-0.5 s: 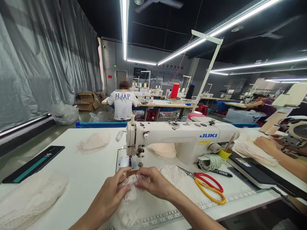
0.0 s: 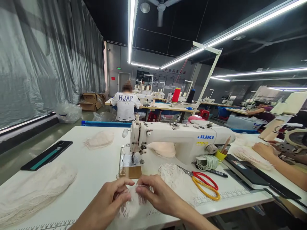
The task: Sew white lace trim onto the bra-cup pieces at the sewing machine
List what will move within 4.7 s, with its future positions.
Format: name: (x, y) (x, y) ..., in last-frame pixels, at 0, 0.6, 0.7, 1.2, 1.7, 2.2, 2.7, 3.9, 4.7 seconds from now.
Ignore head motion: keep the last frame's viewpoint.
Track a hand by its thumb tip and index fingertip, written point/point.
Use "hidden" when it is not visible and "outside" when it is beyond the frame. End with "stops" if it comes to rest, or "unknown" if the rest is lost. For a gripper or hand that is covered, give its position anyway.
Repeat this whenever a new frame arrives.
white lace bra-cup piece: (133, 204) (135, 189) (135, 186) (134, 176) (133, 167) (132, 162) (131, 160) (130, 160) (129, 154)
left hand: (131, 193)/(134, 185) (120, 173)/(126, 171) (122, 169)/(127, 170) (129, 174)/(134, 178) (132, 153)/(130, 161) (134, 171)/(131, 174) (128, 162)/(133, 165) (130, 168)/(133, 172) (133, 165)/(135, 162)
right hand: (137, 187)/(139, 195) (140, 170)/(139, 173) (140, 169)/(139, 172) (138, 175)/(136, 177) (138, 163)/(135, 158) (133, 178)/(138, 173) (139, 164)/(139, 169) (140, 166)/(137, 171) (132, 172)/(135, 158)

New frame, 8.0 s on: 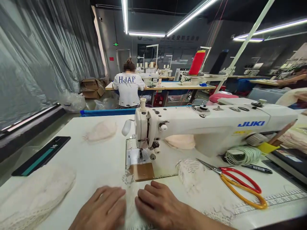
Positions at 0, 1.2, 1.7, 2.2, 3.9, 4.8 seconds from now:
white lace bra-cup piece: (130, 204) (133, 179) (134, 179) (134, 179) (125, 152) (123, 148)
left hand: (123, 198)/(135, 194) (132, 166)/(138, 163) (132, 166)/(138, 163) (133, 166)/(138, 162) (141, 162)/(144, 163) (139, 161)/(144, 161)
right hand: (143, 202)/(142, 205) (148, 175)/(147, 181) (145, 175)/(146, 180) (145, 175)/(142, 176) (144, 180)/(143, 167) (145, 180)/(143, 164)

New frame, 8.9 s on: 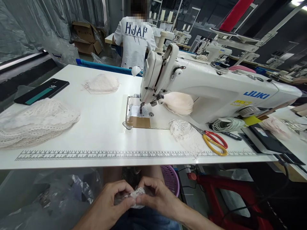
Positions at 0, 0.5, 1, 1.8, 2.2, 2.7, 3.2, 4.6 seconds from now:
white lace bra-cup piece: (134, 197) (134, 198) (134, 198) (137, 194) (138, 200) (133, 197) (133, 194) (136, 118)
left hand: (138, 195)/(135, 203) (135, 192)/(130, 204) (132, 184)/(124, 196) (134, 184)/(130, 194) (140, 195)/(135, 206) (138, 198)/(133, 202) (138, 190)/(137, 194) unknown
right hand: (134, 202)/(139, 197) (140, 210)/(142, 203) (152, 213)/(148, 205) (146, 206)/(146, 205) (144, 220)/(146, 208) (138, 200)/(145, 200) (137, 193)/(144, 196) (147, 120)/(143, 120)

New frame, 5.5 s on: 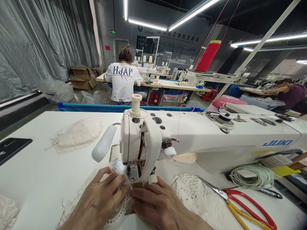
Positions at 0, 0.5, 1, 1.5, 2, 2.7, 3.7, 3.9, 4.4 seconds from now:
white lace bra-cup piece: (108, 201) (103, 182) (100, 175) (100, 174) (102, 172) (103, 164) (136, 203) (138, 194) (135, 187)
right hand: (138, 203)/(135, 207) (135, 192)/(133, 193) (138, 195)/(130, 192) (138, 197)/(131, 193) (138, 197)/(132, 193) (137, 190)/(132, 182) (136, 200)/(137, 190) (140, 182)/(132, 173) (133, 207)/(132, 187)

